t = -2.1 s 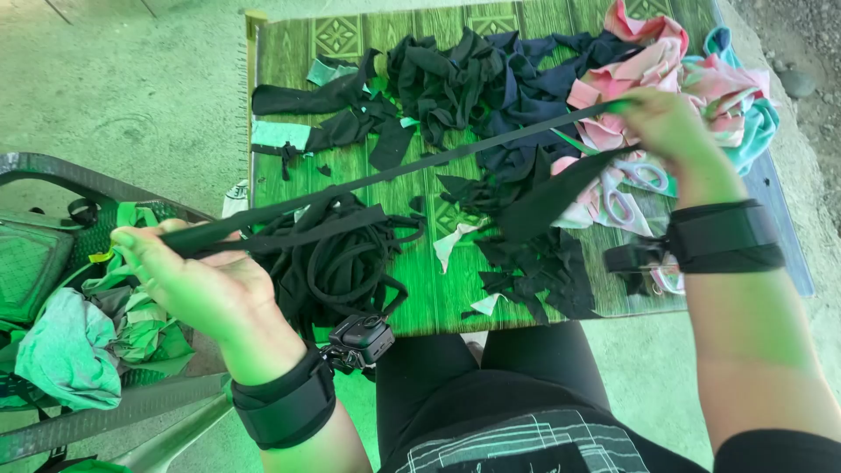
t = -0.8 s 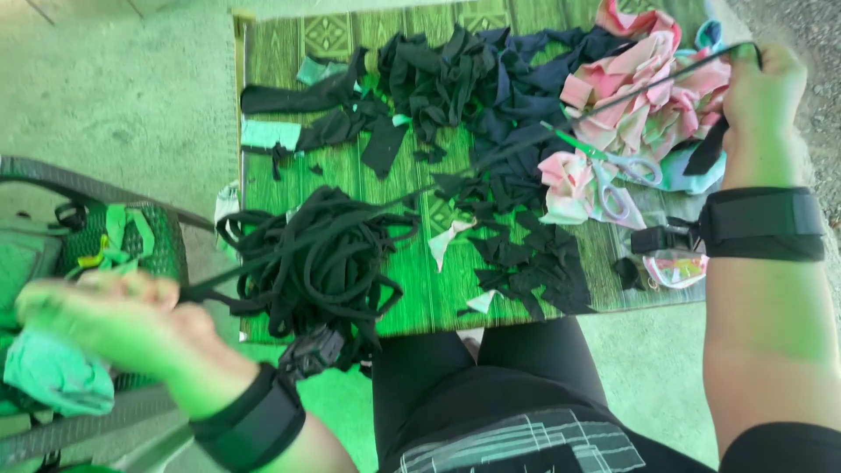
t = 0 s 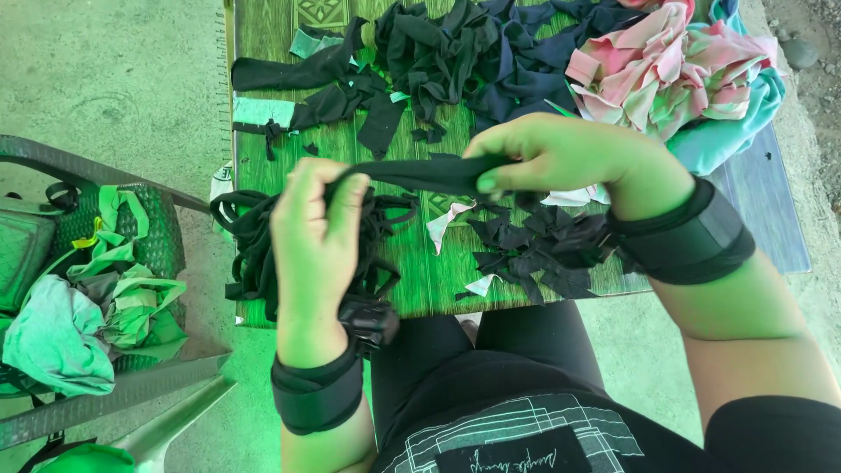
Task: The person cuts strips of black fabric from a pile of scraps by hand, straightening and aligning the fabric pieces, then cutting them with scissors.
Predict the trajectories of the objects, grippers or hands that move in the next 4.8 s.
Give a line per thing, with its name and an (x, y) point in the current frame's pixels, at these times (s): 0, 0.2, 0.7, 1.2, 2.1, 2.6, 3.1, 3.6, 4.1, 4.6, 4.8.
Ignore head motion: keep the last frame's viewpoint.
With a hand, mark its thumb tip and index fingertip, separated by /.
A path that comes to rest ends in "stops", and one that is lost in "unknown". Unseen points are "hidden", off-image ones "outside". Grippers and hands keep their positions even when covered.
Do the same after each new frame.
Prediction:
long black fabric strip: (414, 172) (391, 169) (381, 192) (383, 148) (288, 157) (368, 131) (493, 134) (405, 126) (376, 138) (443, 159) (448, 176)
wide black fabric piece: (289, 72) (289, 72) (289, 72) (289, 72) (328, 60) (513, 32) (560, 153) (475, 156) (435, 181) (482, 196) (482, 192)
scissors with lavender handles: (562, 110) (562, 110) (562, 110) (562, 110) (562, 110) (562, 110) (591, 128) (606, 137) (641, 135) (508, 118) (567, 78)
left hand: (374, 180)/(356, 185) (319, 185)/(301, 203) (365, 196)/(360, 187) (251, 175)/(223, 189) (333, 179)/(327, 187) (443, 148)/(365, 73) (535, 188)/(500, 168) (459, 165)/(419, 157) (431, 158)/(394, 163) (489, 191)/(461, 175) (434, 174)/(456, 179)
right hand: (486, 190)/(463, 180) (515, 153)/(506, 157) (437, 237)/(392, 167) (534, 62)/(542, 43) (403, 42)/(385, 29) (543, 68)/(502, 49) (543, 175)/(536, 157) (627, 174)/(643, 160) (663, 157)/(656, 152) (500, 206)/(504, 161) (507, 169)/(526, 143)

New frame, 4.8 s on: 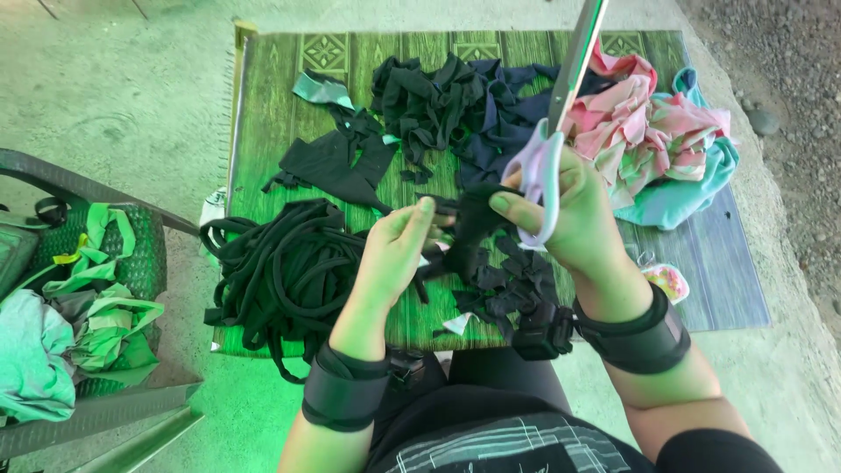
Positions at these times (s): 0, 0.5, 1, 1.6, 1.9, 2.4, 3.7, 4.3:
long black fabric strip: (440, 208) (457, 221) (378, 176) (426, 185) (449, 189) hidden (420, 201) (402, 189)
wide black fabric piece: (473, 223) (494, 233) (438, 206) (457, 198) (475, 225) (476, 231) (456, 201) (448, 188)
scissors with lavender handles: (552, 129) (568, 136) (514, 172) (536, 169) (537, 147) (528, 159) (502, 240) (503, 240)
left hand: (427, 204)/(448, 211) (495, 250)/(494, 217) (404, 180)/(414, 159) (466, 197)/(474, 173) (462, 200)/(453, 215) (475, 212)/(484, 230) (449, 189)/(458, 204) (425, 171)/(428, 204)
right hand: (496, 205)/(514, 183) (510, 208)/(522, 195) (511, 233)/(513, 206) (503, 242)/(525, 185) (493, 207)/(512, 183) (487, 221)/(505, 187) (507, 292)/(505, 272) (505, 290)/(505, 269)

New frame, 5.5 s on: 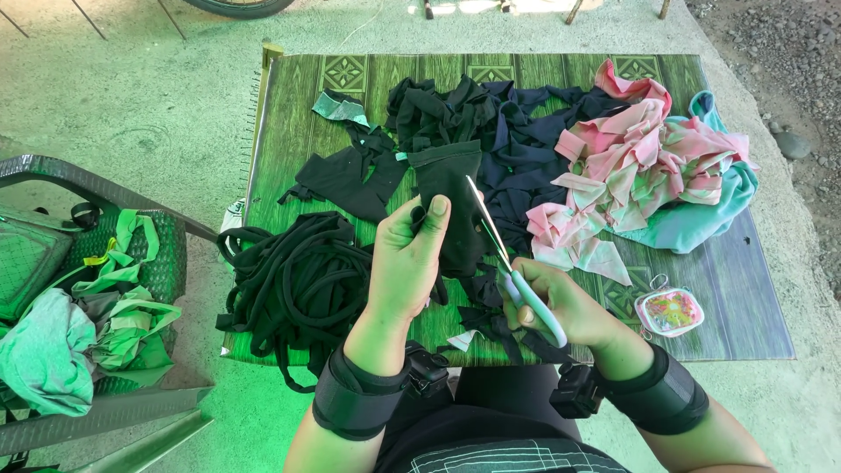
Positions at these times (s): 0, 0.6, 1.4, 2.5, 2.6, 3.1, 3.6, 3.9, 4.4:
long black fabric strip: (418, 217) (414, 212) (428, 212) (422, 216) (419, 219) (422, 223) (409, 222) (430, 237) (431, 244)
wide black fabric piece: (449, 204) (457, 203) (462, 206) (458, 222) (455, 229) (457, 236) (440, 244) (457, 229) (469, 238)
scissors with lavender handles: (509, 269) (513, 265) (507, 252) (533, 260) (530, 268) (523, 271) (558, 194) (542, 217) (542, 217)
left hand: (445, 199)/(458, 224) (443, 197)/(453, 218) (458, 194)/(469, 179) (463, 204)/(466, 179) (459, 204)/(462, 184) (457, 212)/(464, 198) (432, 207)/(461, 201) (460, 228)/(474, 212) (462, 246)/(453, 233)
right hand: (525, 323)/(514, 298) (512, 310)/(520, 299) (520, 301)/(509, 285) (553, 316)/(532, 291) (546, 324)/(535, 297) (528, 318)/(537, 307) (578, 227)/(586, 193) (472, 236)/(468, 208) (453, 224)/(449, 219)

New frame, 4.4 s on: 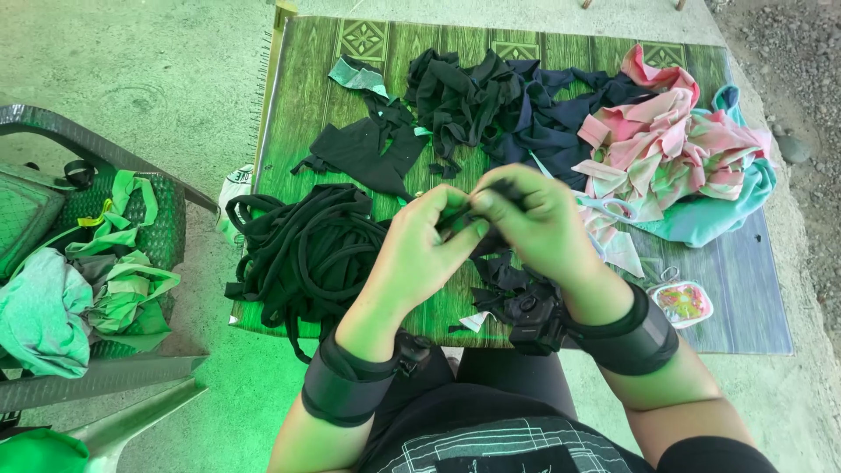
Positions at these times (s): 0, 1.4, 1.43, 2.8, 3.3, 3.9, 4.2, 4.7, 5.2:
long black fabric strip: (453, 221) (444, 188) (449, 188) hidden (464, 205) (465, 213) (457, 216) (474, 222) (439, 216)
wide black fabric piece: (493, 217) (477, 202) (480, 203) (493, 220) (494, 223) (496, 222) (500, 219) stops
left hand: (486, 225)/(476, 211) (462, 194)/(455, 206) (465, 197)/(457, 207) (494, 238)/(503, 209) (474, 208)/(497, 201) (489, 214)/(465, 197) (491, 221)/(482, 189) (490, 225)/(491, 191) (461, 220)/(472, 209)
right hand: (478, 202)/(473, 196) (488, 227)/(487, 214) (489, 223)/(487, 211) (488, 211)/(491, 196) (499, 209)/(493, 188) (497, 212)/(493, 203) (504, 217)/(513, 206) (512, 213)/(502, 201) (532, 209)/(536, 207)

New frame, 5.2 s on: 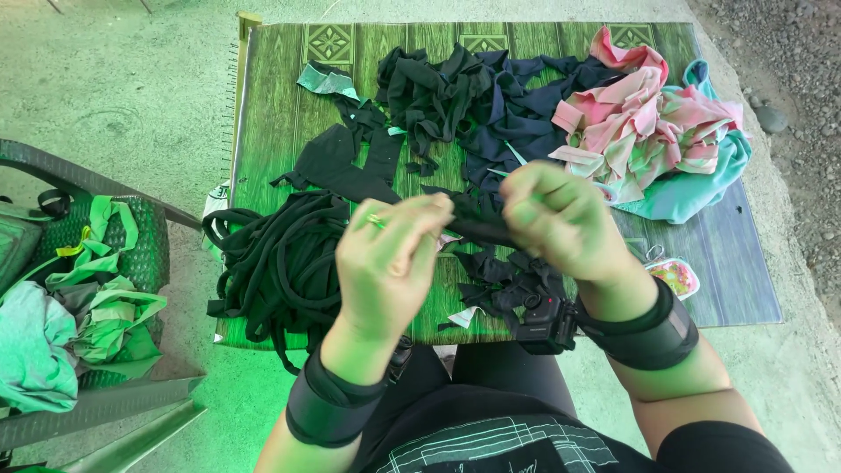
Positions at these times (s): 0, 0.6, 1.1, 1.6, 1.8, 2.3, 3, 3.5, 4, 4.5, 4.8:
long black fabric strip: (409, 222) (364, 218) hidden hidden hidden hidden hidden hidden hidden hidden hidden
wide black fabric piece: (476, 217) (453, 225) (429, 230) (485, 222) (465, 245) (421, 198) (462, 219) (454, 223) (409, 230) (462, 213) (464, 215)
scissors with lavender handles: (545, 181) (545, 181) (545, 181) (545, 181) (553, 185) (618, 198) (526, 129) (510, 124) (480, 189) (524, 130) (534, 125)
left hand: (434, 224)/(442, 212) (394, 188)/(384, 197) (381, 117)/(384, 132) (465, 247)/(428, 237) (456, 236)/(429, 224) (391, 192)/(381, 168) (456, 216)/(448, 204) (454, 239)/(451, 213) (423, 208)/(406, 193) (450, 225)/(452, 203) (445, 225)/(449, 211)
right hand: (506, 206)/(510, 203) (497, 218)/(494, 212) (465, 281)/(506, 280) (575, 165)/(560, 137) (601, 194)/(609, 198) (628, 205)/(619, 204) (482, 219)/(496, 176) (477, 208)/(485, 173) (481, 259)/(484, 224) (482, 208)/(495, 172) (486, 209)/(499, 178)

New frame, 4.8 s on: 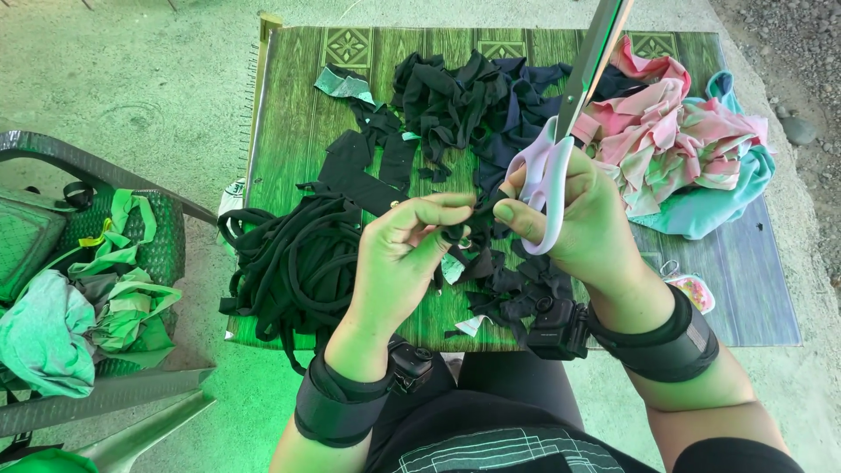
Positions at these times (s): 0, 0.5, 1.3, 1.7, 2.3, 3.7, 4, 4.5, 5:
wide black fabric piece: (478, 221) (489, 218) (429, 229) (444, 232) (445, 235) (459, 228) (465, 225) (476, 228) (566, 151)
scissors with lavender handles: (559, 135) (563, 141) (492, 253) (496, 251) (509, 224) (504, 239) (513, 237) (608, 153) (619, 170)
left hand: (459, 229)/(464, 216) (473, 230)/(473, 224) (425, 199)/(412, 186) (445, 206)/(440, 197) (452, 210)/(448, 197) (452, 211)/(454, 201) (458, 208)/(457, 199) (471, 213)/(484, 190) (333, 184)/(343, 194)
right hand: (502, 216)/(515, 185) (511, 212)/(527, 181) (513, 334)/(496, 272) (498, 305)/(508, 282) (503, 280)/(511, 260) (502, 295)/(516, 269) (516, 284)/(532, 272) (575, 185)/(572, 153) (788, 58)/(763, 99)

